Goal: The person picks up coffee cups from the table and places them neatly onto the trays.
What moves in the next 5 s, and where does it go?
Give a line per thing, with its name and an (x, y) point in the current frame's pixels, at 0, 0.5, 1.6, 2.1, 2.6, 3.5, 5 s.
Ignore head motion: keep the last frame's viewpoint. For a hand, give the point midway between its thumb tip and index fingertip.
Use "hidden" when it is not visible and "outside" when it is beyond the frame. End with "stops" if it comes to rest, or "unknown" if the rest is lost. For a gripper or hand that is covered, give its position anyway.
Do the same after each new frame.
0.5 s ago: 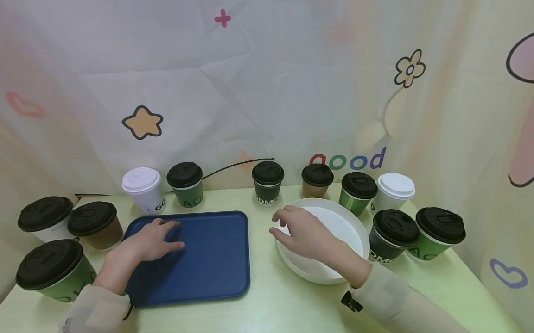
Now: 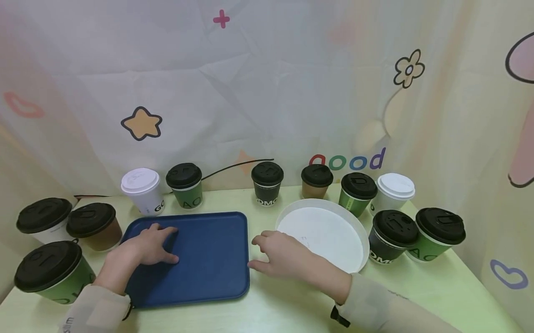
left hand: (185, 239) (185, 240) (189, 245) (192, 248) (191, 248) (180, 247) unknown
right hand: (255, 249) (245, 264) (249, 265) (253, 272) (255, 278) stops

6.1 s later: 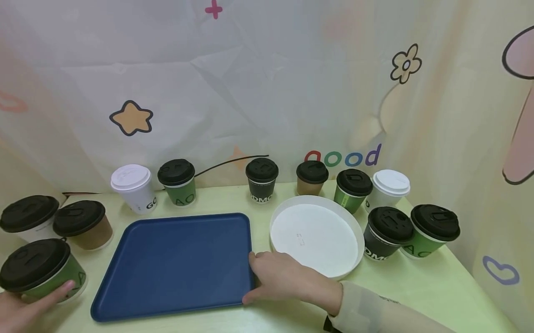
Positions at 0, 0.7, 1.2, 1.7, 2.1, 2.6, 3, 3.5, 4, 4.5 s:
green cup with black lid: (44, 272) (45, 269) (58, 263) (117, 252) (152, 247) (172, 234) (182, 227) (197, 220) (211, 218) (215, 216)
left hand: (70, 262) (82, 250) (85, 247) (137, 240) (170, 238) (189, 229) (199, 224) (212, 218) (225, 215) (230, 214)

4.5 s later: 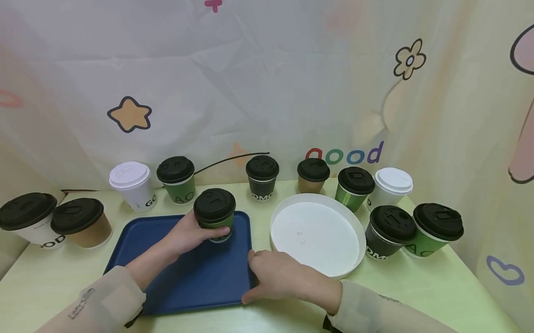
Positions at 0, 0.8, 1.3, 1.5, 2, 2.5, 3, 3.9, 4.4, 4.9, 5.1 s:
brown cup with black lid: (83, 223) (83, 223) (83, 223) (83, 223) (83, 223) (83, 223) (83, 223) (79, 223) (85, 222) (98, 216) (118, 219)
left hand: (230, 213) (233, 215) (205, 218) (190, 211) (156, 213) (123, 219) (102, 223) (90, 208) (95, 209) (111, 208) (126, 209)

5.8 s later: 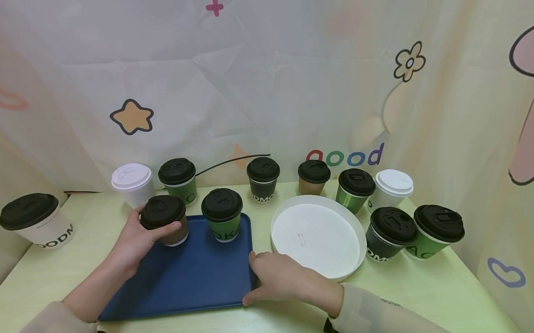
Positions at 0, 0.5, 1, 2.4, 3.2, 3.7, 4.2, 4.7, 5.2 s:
brown cup with black lid: (165, 220) (183, 222) stops
white cup with black lid: (38, 221) (38, 221) (38, 221) (38, 221) (38, 221) (38, 221) (37, 220) (39, 219) (58, 215)
left hand: (171, 209) (187, 211) (186, 209) (53, 218) (37, 225) unknown

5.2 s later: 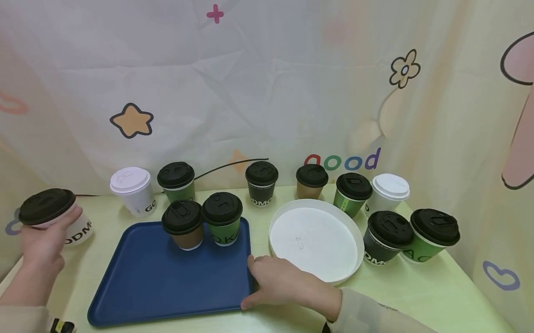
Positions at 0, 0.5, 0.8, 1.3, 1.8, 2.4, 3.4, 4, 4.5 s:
white cup with black lid: (56, 217) (79, 216) (99, 214) (130, 225) (138, 226) stops
left hand: (85, 202) (105, 205) (124, 205) (147, 215) (154, 217) (147, 225) (116, 196) (130, 185) (138, 183)

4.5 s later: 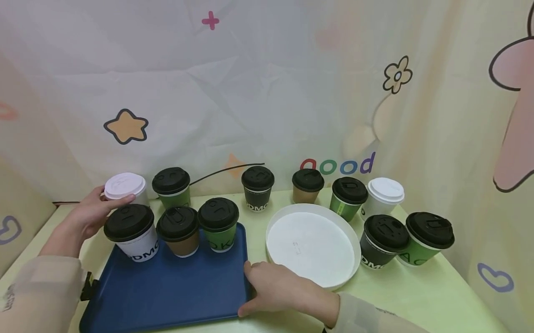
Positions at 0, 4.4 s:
white cup with white lid: (128, 192) (113, 278)
left hand: (132, 188) (117, 262)

